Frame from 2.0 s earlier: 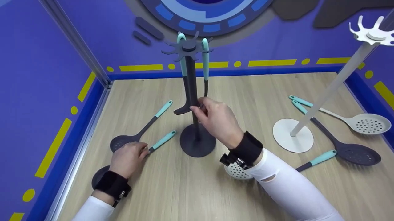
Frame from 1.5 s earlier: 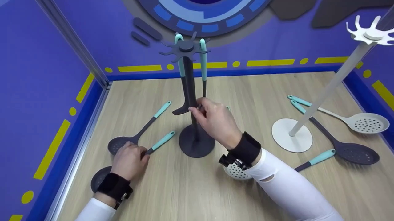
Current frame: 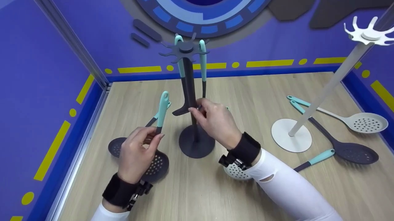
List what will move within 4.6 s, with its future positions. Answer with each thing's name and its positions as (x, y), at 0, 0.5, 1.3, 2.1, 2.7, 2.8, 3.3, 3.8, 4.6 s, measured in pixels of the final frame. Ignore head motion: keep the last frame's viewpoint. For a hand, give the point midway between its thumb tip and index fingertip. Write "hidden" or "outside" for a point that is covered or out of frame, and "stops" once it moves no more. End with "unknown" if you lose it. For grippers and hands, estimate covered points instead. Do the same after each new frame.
dark gray skimmer with teal handle: (158, 135) (172, 125) (180, 114) (185, 113) (186, 113) (186, 113) (187, 111) stops
left hand: (163, 135) (177, 127) (182, 117) (188, 116) stops

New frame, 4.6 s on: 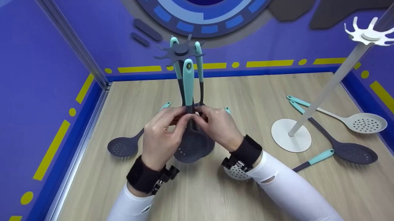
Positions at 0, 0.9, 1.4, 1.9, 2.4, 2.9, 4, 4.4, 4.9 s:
dark gray skimmer with teal handle: (141, 132) (141, 132) (141, 132) (141, 131) (141, 131) (142, 130) (134, 113) (133, 103) (135, 102)
left hand: (190, 116) (171, 119) (156, 130) (149, 126) (148, 128) (148, 131) (138, 117) stops

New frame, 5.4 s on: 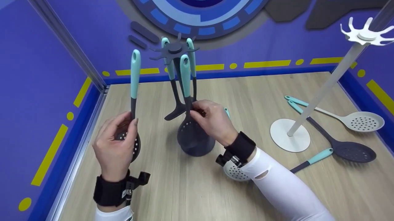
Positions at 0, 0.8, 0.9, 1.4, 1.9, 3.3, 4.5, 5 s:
dark gray skimmer with teal handle: (133, 107) (143, 110) (146, 110) (153, 110) (155, 110) (158, 110) (167, 113) (169, 114)
left hand: (137, 119) (146, 121) (149, 121) (155, 121) (157, 122) (162, 122) (171, 124) (174, 124)

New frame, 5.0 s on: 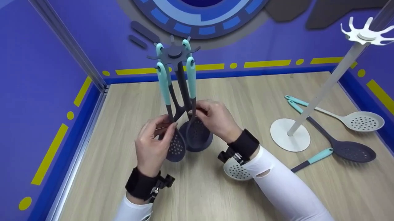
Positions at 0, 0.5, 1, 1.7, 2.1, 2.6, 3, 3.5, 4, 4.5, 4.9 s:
dark gray skimmer with teal handle: (194, 104) (197, 108) (198, 108) stops
left hand: (174, 123) (177, 123) (179, 124) (183, 126) (183, 126) (182, 125) (182, 125) (178, 124) (169, 121) (164, 120) (164, 120)
right hand: (192, 113) (196, 111) (200, 113) (208, 114) (221, 115) (244, 116) (260, 121) (269, 125) (264, 130) (247, 135) (237, 141)

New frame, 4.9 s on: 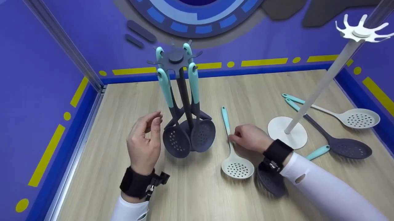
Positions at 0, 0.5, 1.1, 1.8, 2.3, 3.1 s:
white skimmer with teal handle: (231, 145) (232, 144) (238, 128) (276, 104) (325, 98) (351, 99)
left hand: (161, 119) (160, 119) (159, 119) (161, 122) (171, 129) (221, 132)
right hand: (235, 140) (234, 142) (239, 129) (272, 109) (317, 102) (353, 98)

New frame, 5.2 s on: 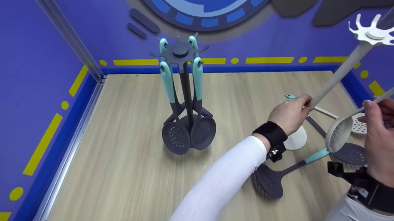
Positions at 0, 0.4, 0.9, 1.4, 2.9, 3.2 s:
white skimmer with teal handle: (372, 103) (372, 103) (359, 99) (342, 98) (321, 102) (319, 101)
white utensil rack: (324, 91) (314, 90) (302, 88) (300, 91) stops
left hand: (314, 107) (304, 107) (292, 106) (289, 109) stops
right hand: (373, 102) (373, 102) (353, 102) (336, 106) (318, 110) (312, 110)

